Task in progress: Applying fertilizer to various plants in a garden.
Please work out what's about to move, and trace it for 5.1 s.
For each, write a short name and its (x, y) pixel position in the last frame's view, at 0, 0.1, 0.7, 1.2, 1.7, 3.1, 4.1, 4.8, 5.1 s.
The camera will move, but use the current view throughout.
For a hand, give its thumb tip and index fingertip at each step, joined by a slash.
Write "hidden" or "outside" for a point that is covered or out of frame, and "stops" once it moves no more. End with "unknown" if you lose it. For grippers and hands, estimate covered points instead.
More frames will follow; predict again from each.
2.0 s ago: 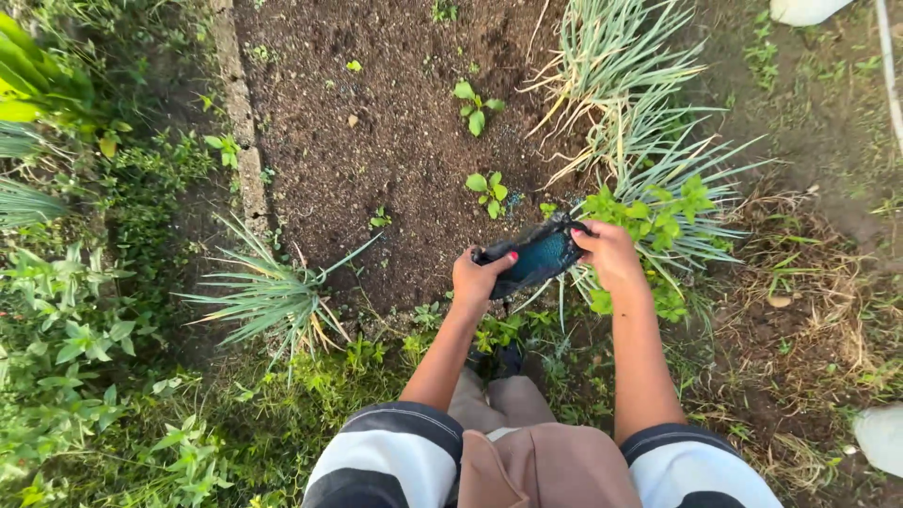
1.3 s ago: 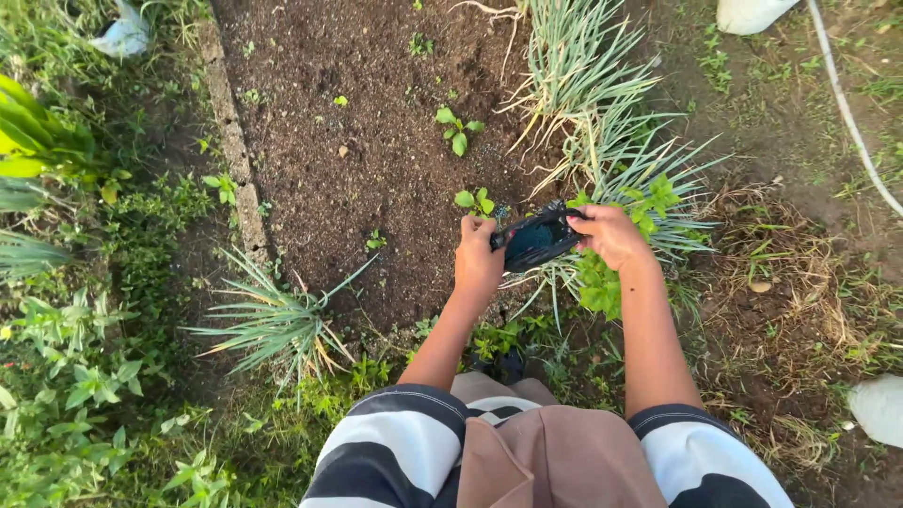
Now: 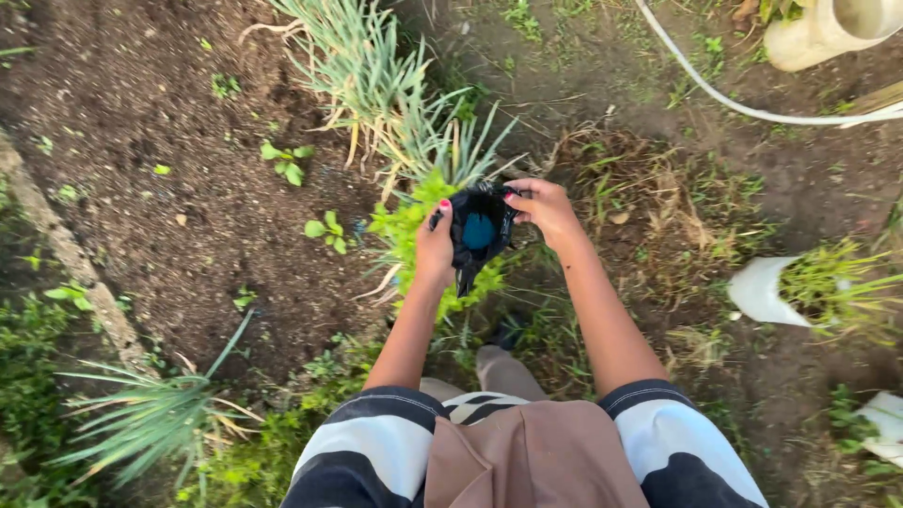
black plastic bag of blue fertilizer: (478, 230) (500, 219) (508, 151) (538, 69) outside outside outside outside outside
left hand: (445, 204)/(458, 205) (461, 196)/(472, 194) (473, 138)/(480, 134) (502, 62)/(504, 62) outside outside outside outside outside
right hand: (510, 196)/(508, 187) (540, 189)/(535, 178) (662, 149)/(649, 144) (710, 7)/(676, 20) outside outside outside outside outside

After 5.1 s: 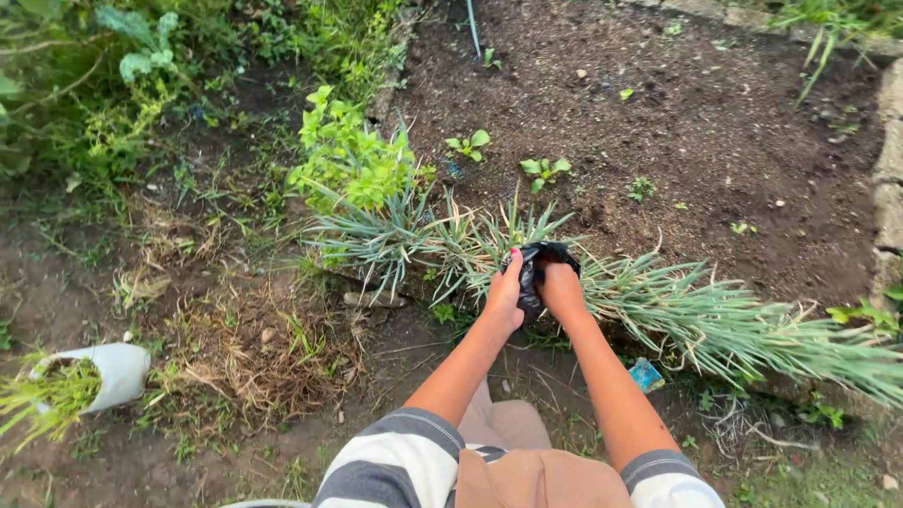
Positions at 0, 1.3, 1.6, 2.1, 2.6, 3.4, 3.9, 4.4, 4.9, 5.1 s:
black plastic bag of blue fertilizer: (538, 271) (498, 275) (469, 276) (469, 277) (466, 272) (485, 266) (523, 260) (556, 275) (564, 268) (574, 271)
left hand: (514, 251)/(524, 260) (468, 286)/(482, 275) (442, 290)/(453, 276) (444, 291)/(456, 279) (441, 284)/(453, 273) (459, 275)/(473, 264) (495, 270)/(507, 260) (530, 286)/(540, 275) (540, 280)/(549, 268) (549, 282)/(558, 270)
right hand: (537, 282)/(537, 265) (532, 222)/(522, 228) (515, 209)/(508, 210) (511, 204)/(507, 199) (505, 220)/(500, 216) (535, 191)/(529, 190) (595, 206)/(591, 205) (591, 253)/(583, 248) (603, 248)/(596, 241) (621, 250)/(615, 243)

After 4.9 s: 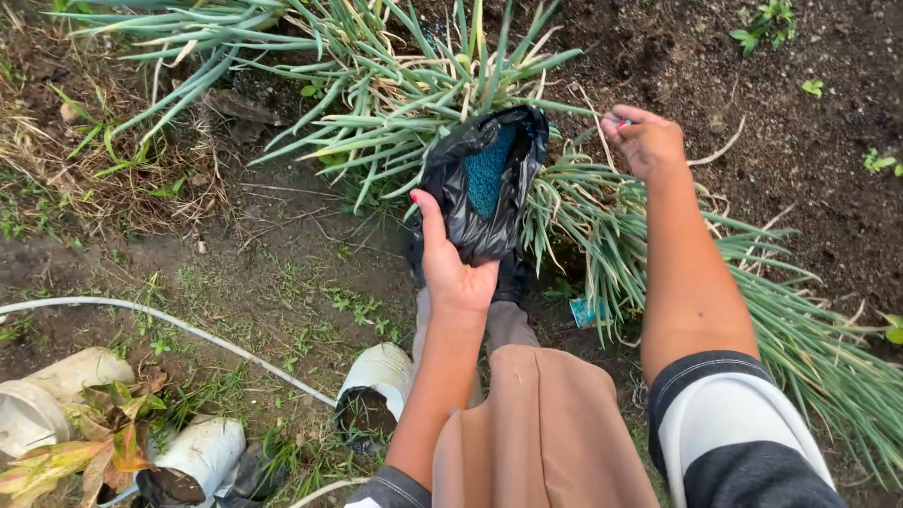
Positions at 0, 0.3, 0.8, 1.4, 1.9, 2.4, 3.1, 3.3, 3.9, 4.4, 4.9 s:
black plastic bag of blue fertilizer: (484, 179) (498, 196) (514, 260) (558, 273) (584, 270) (662, 266) (700, 247) (714, 247) (697, 253) (726, 268) (791, 301)
left hand: (417, 194)/(456, 167) (428, 207)/(468, 180) (449, 263)/(488, 237) (501, 289)/(531, 262) (529, 287)/(554, 258) (607, 271)/(642, 247) (649, 244)/(685, 223) (656, 246)/(688, 226) (640, 259)/(666, 237) (670, 271)/(697, 249) (739, 293)/(771, 275)
right hand: (621, 128)/(616, 109) (649, 144)/(645, 126) (701, 163)/(699, 140) (711, 157)/(712, 142) (679, 181)/(673, 165) (735, 264)/(703, 258) (725, 247)/(718, 232) (822, 238)/(810, 221) (732, 239)/(729, 223) (804, 242)/(801, 224) (862, 270)/(852, 257)

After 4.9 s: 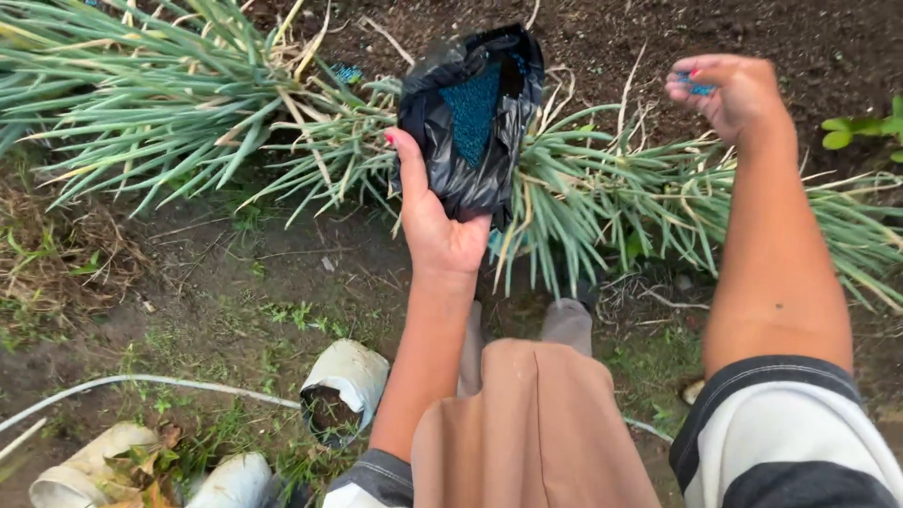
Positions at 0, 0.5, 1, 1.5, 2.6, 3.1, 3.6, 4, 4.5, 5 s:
black plastic bag of blue fertilizer: (470, 120) (599, 139) (636, 147) (674, 160) (747, 178) (753, 190) (768, 176) (785, 183) (842, 203) (868, 223)
left hand: (393, 133)/(436, 100) (523, 162)/(559, 132) (568, 171)/(600, 141) (608, 180)/(640, 151) (703, 176)/(734, 156) (702, 184)/(738, 166) (712, 183)/(737, 157) (735, 196)/(757, 172) (797, 210)/(815, 189) (837, 224)/(855, 206)
right hand: (696, 70)/(683, 61) (654, 127)/(636, 115) (754, 80)/(740, 69) (755, 132)/(739, 119) (725, 183)/(715, 172) (817, 196)/(805, 180) (840, 149)/(830, 140) (800, 171)/(791, 161) outside (832, 223)/(826, 213)

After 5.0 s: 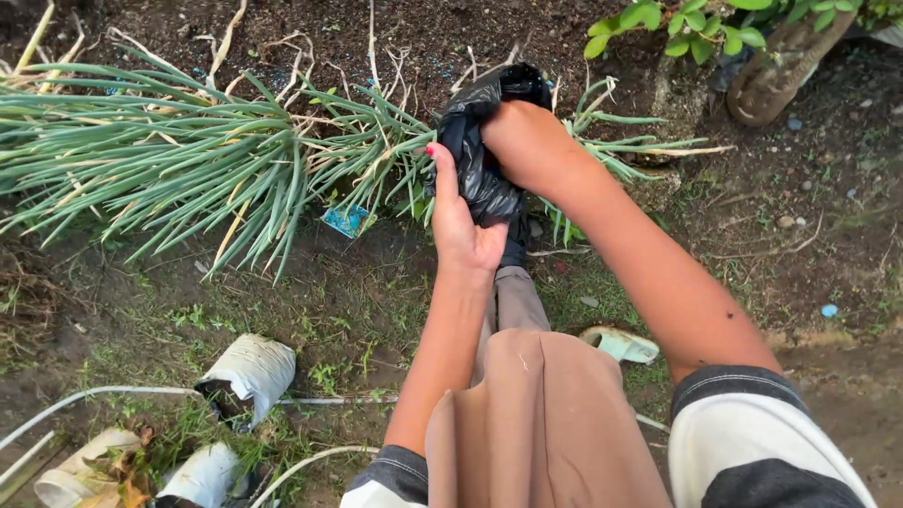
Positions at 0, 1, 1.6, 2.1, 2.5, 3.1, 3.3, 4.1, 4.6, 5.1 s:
black plastic bag of blue fertilizer: (481, 141) (543, 133) (573, 135) (642, 138) (679, 132) (712, 171) (776, 182) outside outside outside
left hand: (433, 150)/(469, 125) (479, 139)/(511, 112) (516, 142)/(542, 117) (577, 140)/(618, 115) (620, 128)/(666, 106) (664, 157)/(708, 143) (730, 163)/(774, 148) outside outside unknown
right hand: (502, 146)/(491, 136) (686, 94)/(673, 85) (700, 94)/(691, 76) (750, 117)/(721, 110) (691, 150)/(689, 126) (704, 179)/(695, 152) (763, 190)/(757, 161) outside outside outside

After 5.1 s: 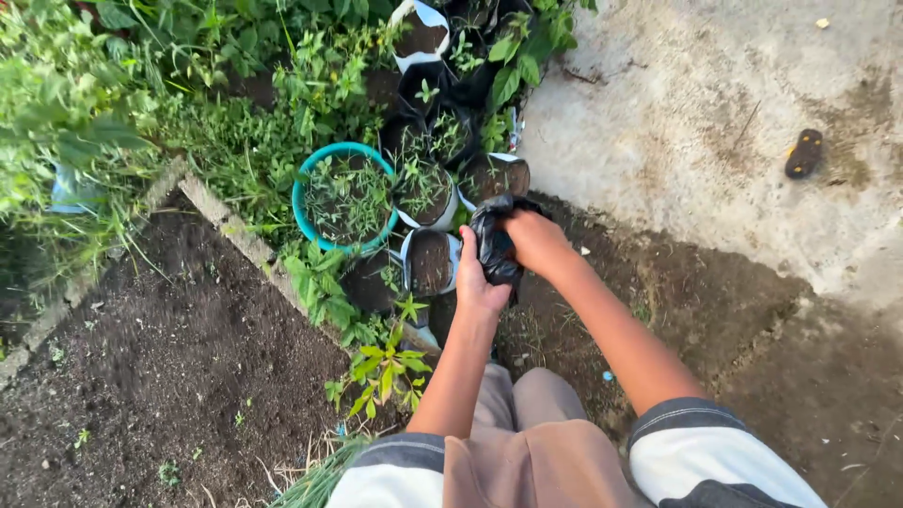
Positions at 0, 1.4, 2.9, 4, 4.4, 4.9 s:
black plastic bag of blue fertilizer: (497, 238) outside outside outside outside outside
left hand: (464, 228)/(488, 223) outside outside outside outside outside
right hand: (514, 252)/(493, 229) outside outside outside outside outside

